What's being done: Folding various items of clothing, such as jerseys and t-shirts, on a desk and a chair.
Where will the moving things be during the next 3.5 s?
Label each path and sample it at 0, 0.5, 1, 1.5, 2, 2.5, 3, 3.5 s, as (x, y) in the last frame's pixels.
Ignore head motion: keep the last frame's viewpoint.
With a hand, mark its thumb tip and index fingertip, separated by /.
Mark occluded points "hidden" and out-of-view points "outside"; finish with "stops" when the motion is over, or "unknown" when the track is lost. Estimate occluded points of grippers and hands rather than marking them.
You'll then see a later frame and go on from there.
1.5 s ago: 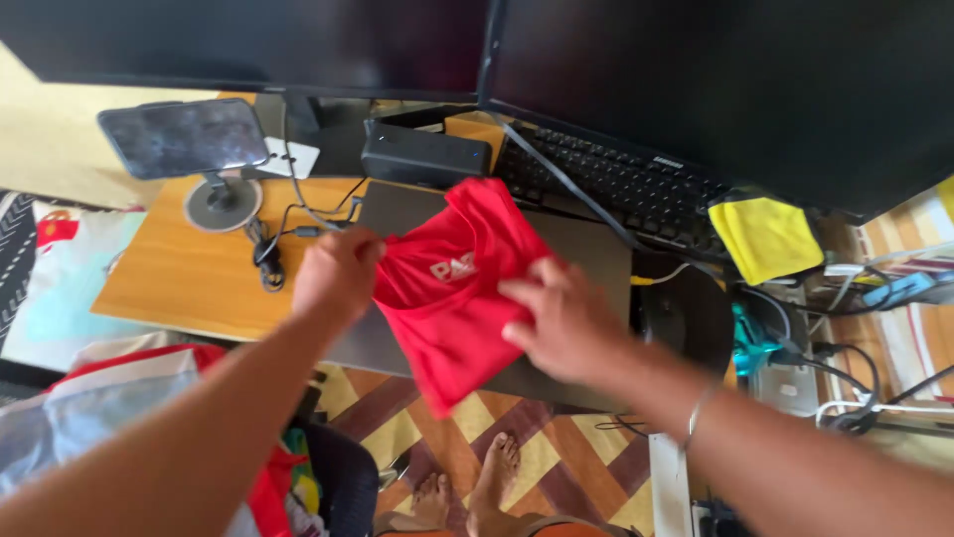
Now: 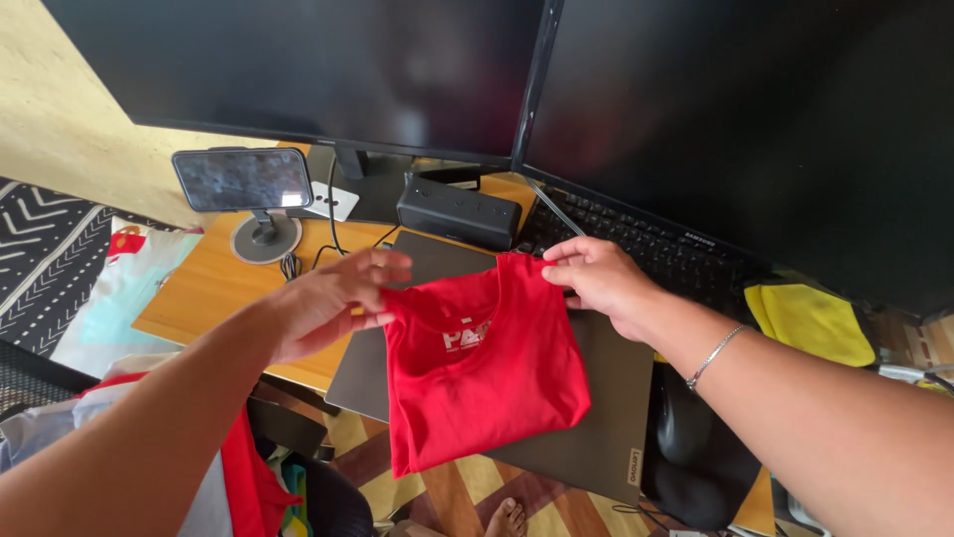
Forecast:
red t-shirt: (483, 367) (473, 367) (473, 368) (475, 364) (474, 364) (476, 359) (477, 347) (480, 394)
left hand: (389, 301)/(406, 275) (415, 301)/(397, 268) (389, 298)/(384, 285) (401, 304)/(384, 297) (383, 294)/(374, 286) (397, 305)/(376, 306) (411, 373)/(362, 387) (400, 417)/(419, 417)
right hand: (547, 271)/(545, 262) (411, 323)/(419, 291) (426, 286)/(424, 276) (440, 296)/(436, 274) (409, 314)/(419, 286) (531, 314)/(555, 277) (550, 373)/(596, 346) (565, 411)/(563, 420)

